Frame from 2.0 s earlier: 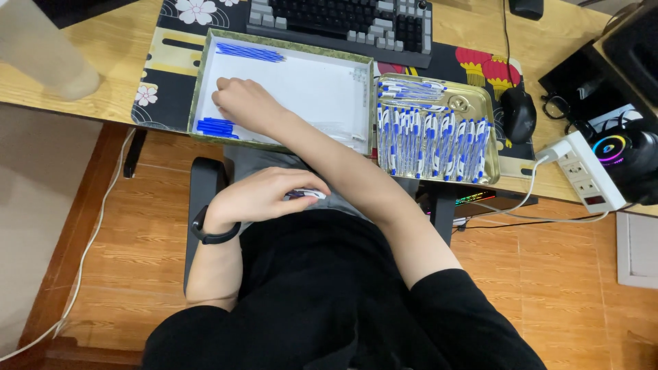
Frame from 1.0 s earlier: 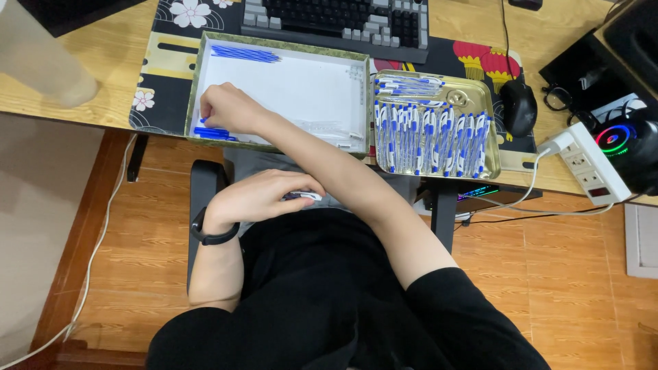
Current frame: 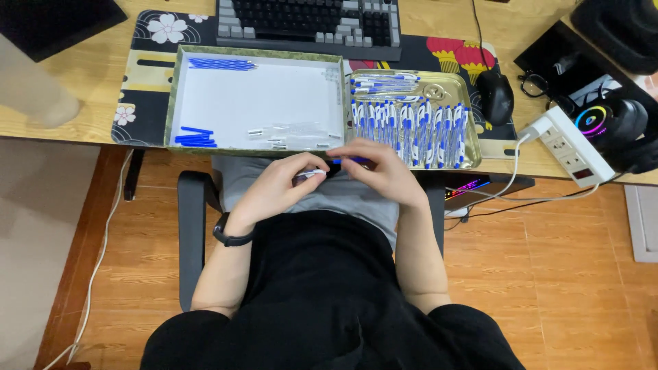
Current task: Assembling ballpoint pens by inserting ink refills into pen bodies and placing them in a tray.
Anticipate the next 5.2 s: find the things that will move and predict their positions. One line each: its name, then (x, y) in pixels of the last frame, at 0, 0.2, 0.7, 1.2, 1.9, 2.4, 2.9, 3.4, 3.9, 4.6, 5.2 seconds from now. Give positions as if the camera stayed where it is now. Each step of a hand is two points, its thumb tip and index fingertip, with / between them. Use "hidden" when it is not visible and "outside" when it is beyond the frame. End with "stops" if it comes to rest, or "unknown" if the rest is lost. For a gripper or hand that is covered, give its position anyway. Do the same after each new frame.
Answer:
clear pen body with white clip: (309, 174) (316, 171) (320, 175) (319, 175) (319, 173) (326, 175) (329, 182) (337, 173) (335, 173) (342, 168) (342, 172)
blue pen plunger: (349, 161) (359, 172) (354, 168) (351, 172) (346, 169) (342, 176) hidden hidden hidden hidden hidden
left hand: (323, 177)/(330, 168) (330, 170)/(336, 165) (335, 175)/(342, 167) (335, 176)/(337, 168) (333, 174)/(336, 167) (338, 180)/(341, 156) (343, 193)/(346, 164) (323, 170)/(331, 165) (333, 180)/(336, 162) (328, 168)/(334, 162) (330, 172)/(338, 165)
right hand: (342, 161)/(328, 153) (349, 175)/(349, 165) (345, 171)/(344, 165) (346, 176)/(335, 170) (350, 171)/(349, 165) (345, 179)/(341, 172) (342, 186)/(342, 179) (356, 173)/(340, 171) (354, 172)/(344, 171) (364, 158)/(339, 159) (360, 165)/(346, 165)

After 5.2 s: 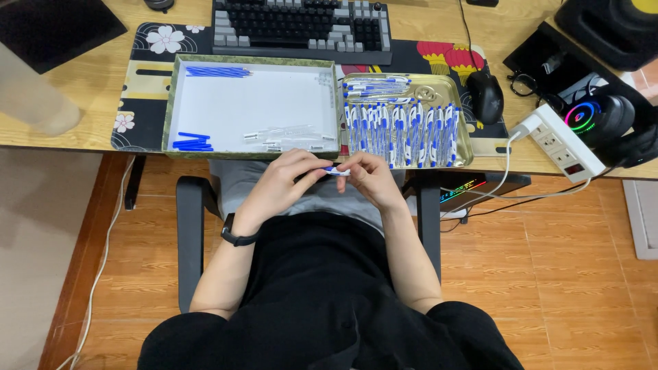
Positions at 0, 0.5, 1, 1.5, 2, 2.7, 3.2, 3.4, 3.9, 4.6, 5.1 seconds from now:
clear pen body with white clip: (335, 172) (336, 171) (335, 173) (335, 163) (460, 112) (434, 77) (373, 93) (368, 94) hidden hidden hidden
left hand: (323, 171)/(331, 164) (324, 171)/(330, 166) (324, 172)/(330, 167) (319, 163)/(330, 158) (329, 169)/(340, 159) (329, 170)/(341, 161) (328, 172)/(341, 162) (325, 172)/(340, 163) (328, 176)/(339, 169) (326, 179)/(337, 180) (328, 187)/(335, 190)
right hand: (353, 165)/(340, 165) (354, 161)/(340, 166) (354, 168)/(341, 171) (339, 172)/(330, 155) (465, 107)/(467, 103) (430, 75)/(427, 73) (377, 92)/(374, 92) (371, 94)/(369, 91) (385, 331)/(359, 343) (359, 172)/(342, 191) (289, 139)/(284, 132)

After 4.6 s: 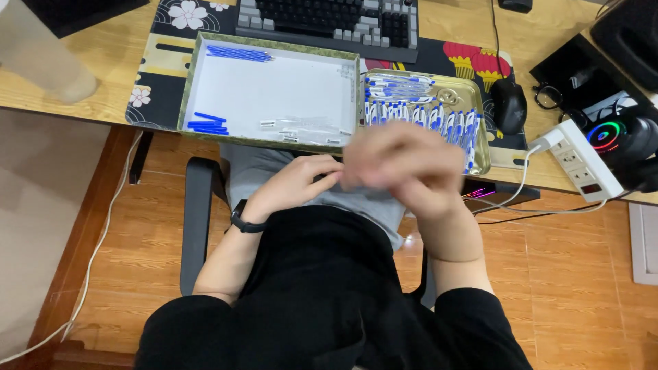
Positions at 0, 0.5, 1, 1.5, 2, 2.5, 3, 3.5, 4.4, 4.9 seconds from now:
clear pen body with white clip: hidden (290, 123) (299, 127) (298, 103) (274, 118) (283, 129) (286, 134) (286, 136) (316, 146) (324, 142)
left hand: (340, 174)/(350, 177) (341, 183)/(347, 187) (342, 184)/(348, 187) (332, 160)/(340, 161) (269, 116)/(270, 111) (273, 119)/(276, 122) (279, 123)/(281, 123) (281, 123)/(283, 125) (324, 150)/(325, 140) (324, 149)/(325, 140)
right hand: (385, 174)/(367, 192) (304, 129)/(299, 122) (311, 132)/(309, 124) (309, 110)/(303, 104) (306, 93)/(302, 98) (349, 74)/(339, 76) (344, 73)/(335, 75) (337, 70)/(329, 74) (352, 110)/(352, 103) (352, 132)/(352, 125)

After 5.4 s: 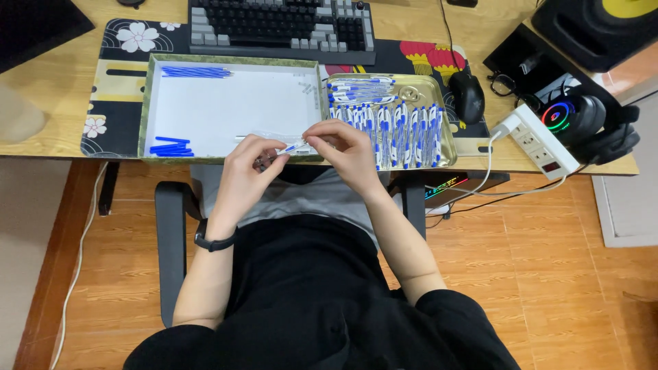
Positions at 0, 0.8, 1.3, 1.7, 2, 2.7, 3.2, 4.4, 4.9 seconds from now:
clear pen body with white clip: (286, 151) (288, 155) (289, 209) (268, 202) (262, 194) (242, 155) (234, 146) (223, 140) (247, 182)
blue ink refill: hidden hidden hidden hidden hidden hidden (257, 54) (241, 114) hidden
left hand: (286, 158)/(286, 147) (289, 164)/(289, 155) (292, 217)/(297, 214) (271, 210)/(275, 206) (264, 203)/(268, 198) (248, 165)/(248, 155) (244, 151)/(251, 120) (230, 143)/(227, 113) (258, 182)/(271, 173)
right hand: (309, 139)/(307, 131) (295, 97)/(285, 89) (210, 96)/(215, 93) (217, 72)/(216, 76) (222, 73)/(215, 75) (214, 74)/(212, 73) (254, 59)/(249, 51) (246, 115)/(233, 109) (189, 144)/(190, 131)

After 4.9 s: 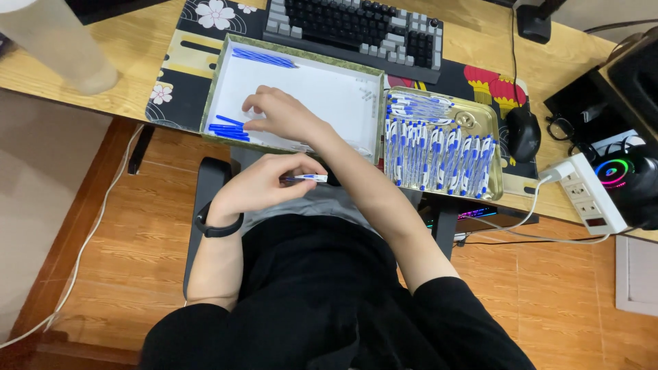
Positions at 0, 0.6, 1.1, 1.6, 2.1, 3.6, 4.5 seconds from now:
clear pen body with white clip: (303, 178) (293, 158) (312, 150) (344, 170) (348, 175) (350, 179) (344, 164)
blue pen plunger: (231, 120) (250, 96) (375, 112) (409, 157) (398, 172) (386, 182) hidden
left hand: (314, 180)/(328, 174) (303, 163)/(316, 149) (322, 155)/(335, 134) (361, 173)/(369, 163) (367, 177)/(373, 170) (369, 183)/(374, 175) (342, 147)/(340, 121)
right hand: (245, 126)/(246, 113) (267, 106)/(266, 100) (365, 128)/(365, 110) (389, 168)/(390, 157) (385, 172)/(383, 167) (382, 179)/(382, 174) (512, 122)/(532, 104)

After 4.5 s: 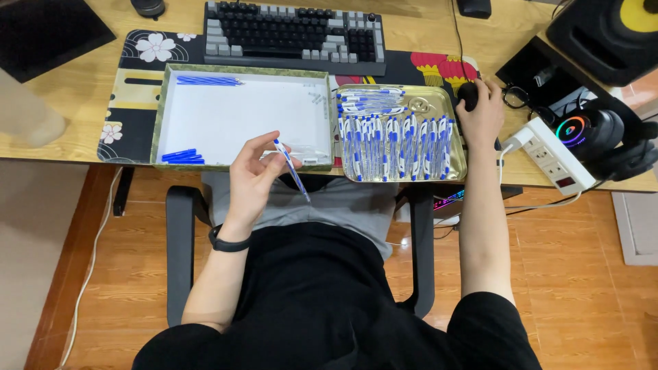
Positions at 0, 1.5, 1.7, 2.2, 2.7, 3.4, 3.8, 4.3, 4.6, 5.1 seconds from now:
clear pen body with white clip: (293, 172) (294, 176) (295, 177) (308, 161) (403, 91) (374, 91) stops
left hand: (282, 156)/(276, 132) (290, 165)/(280, 133) (289, 163)/(281, 132) (308, 150)/(292, 113) (413, 93)/(426, 77) (380, 99)/(389, 71) (261, 71)/(261, 64) (227, 81)/(232, 80) (250, 76)/(259, 82) (358, 90)/(358, 92)
right hand: (462, 102)/(477, 81) (459, 101)/(473, 80) (460, 98)/(471, 82) (464, 101)/(479, 84) (464, 98)/(477, 82) (459, 99)/(469, 81) (458, 97)/(468, 80) (457, 100)/(466, 83) (466, 99)/(476, 86) (457, 97)/(462, 85)

